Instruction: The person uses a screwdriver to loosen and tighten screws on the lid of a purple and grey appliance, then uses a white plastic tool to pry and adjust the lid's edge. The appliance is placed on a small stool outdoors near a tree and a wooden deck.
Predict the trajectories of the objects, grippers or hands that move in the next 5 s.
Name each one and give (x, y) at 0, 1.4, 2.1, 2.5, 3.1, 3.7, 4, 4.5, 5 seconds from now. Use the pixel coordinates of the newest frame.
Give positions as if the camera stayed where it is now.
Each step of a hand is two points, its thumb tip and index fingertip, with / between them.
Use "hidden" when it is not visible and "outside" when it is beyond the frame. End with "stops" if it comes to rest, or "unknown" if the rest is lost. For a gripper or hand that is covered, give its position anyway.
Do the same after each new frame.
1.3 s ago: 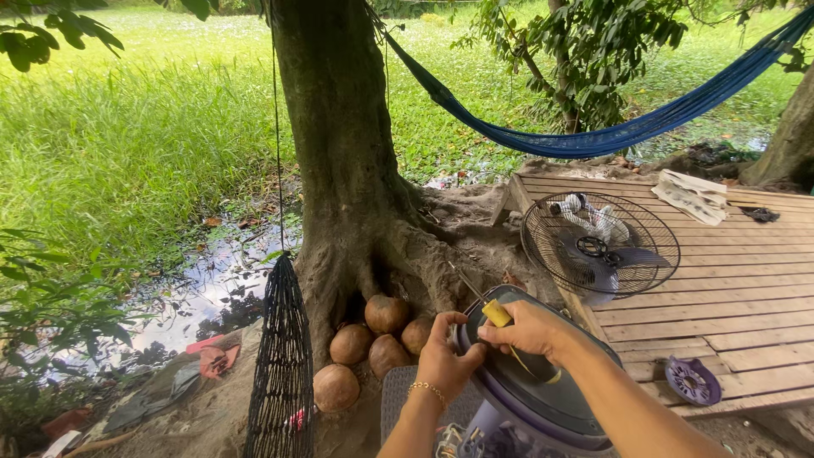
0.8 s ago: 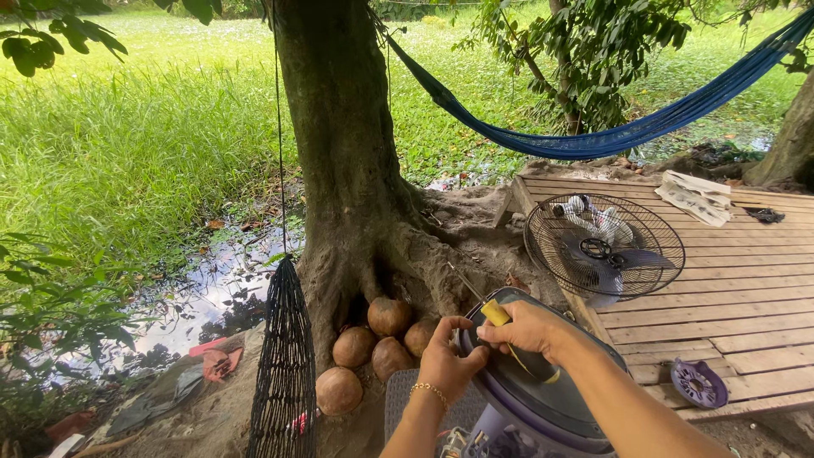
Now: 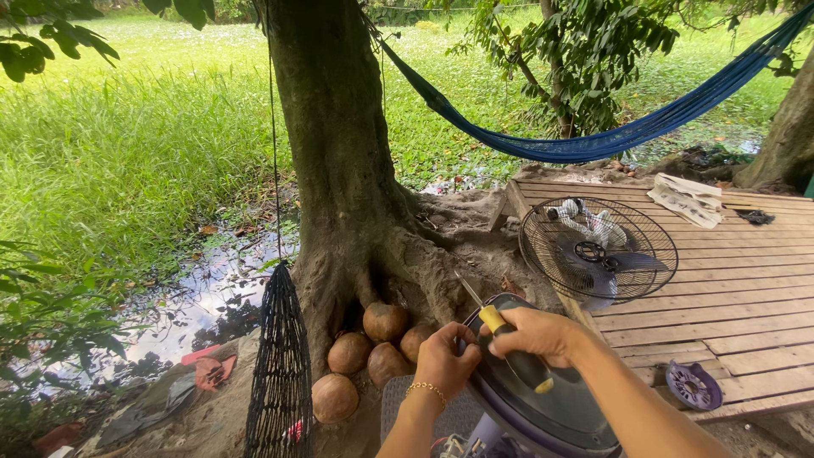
yellow and black screwdriver: (504, 333) (552, 281) (551, 282) (547, 282) (546, 280) (543, 277) (544, 277) (554, 279) (554, 284)
purple and grey fan base: (541, 385) (555, 371) (555, 370) (555, 373) (557, 370) (555, 371) (557, 382) stops
left hand: (476, 349)/(472, 344) (484, 343)/(482, 340) (484, 343)/(481, 341) (484, 346)/(483, 342) (482, 344)/(487, 337) (484, 346)/(476, 329) (481, 347)/(474, 332) (488, 345)/(490, 334) (489, 345)/(492, 339)
right hand: (491, 347)/(484, 338) (564, 254)/(584, 248) (562, 253)/(583, 246) (554, 253)/(574, 245) (552, 251)/(570, 249) (552, 267)/(559, 237) (543, 261)/(553, 227) (550, 275)/(565, 231) (549, 295)/(541, 265)

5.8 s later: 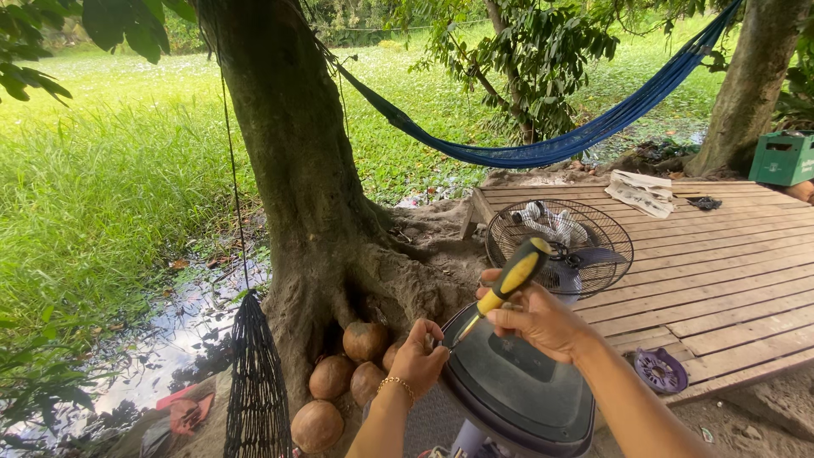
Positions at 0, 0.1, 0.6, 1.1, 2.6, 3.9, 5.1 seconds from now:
yellow and black screwdriver: (504, 288) (497, 280) (514, 287) (510, 284) (498, 294) (520, 339) (510, 325)
purple and grey fan base: (520, 377) (520, 377) (524, 379) (520, 378) (509, 370) (485, 365) (494, 369)
left hand: (444, 352)/(439, 340) (447, 352)/(441, 340) (450, 351)/(453, 342) (450, 350)/(453, 344) (442, 352)/(446, 347) (488, 312)/(488, 321) (480, 338)/(474, 300)
right hand: (487, 309)/(487, 290) (485, 310)/(484, 291) (485, 313)/(486, 303) (474, 308)/(488, 301) (459, 321)/(480, 314) (516, 375)/(520, 361) (504, 355)/(514, 362)

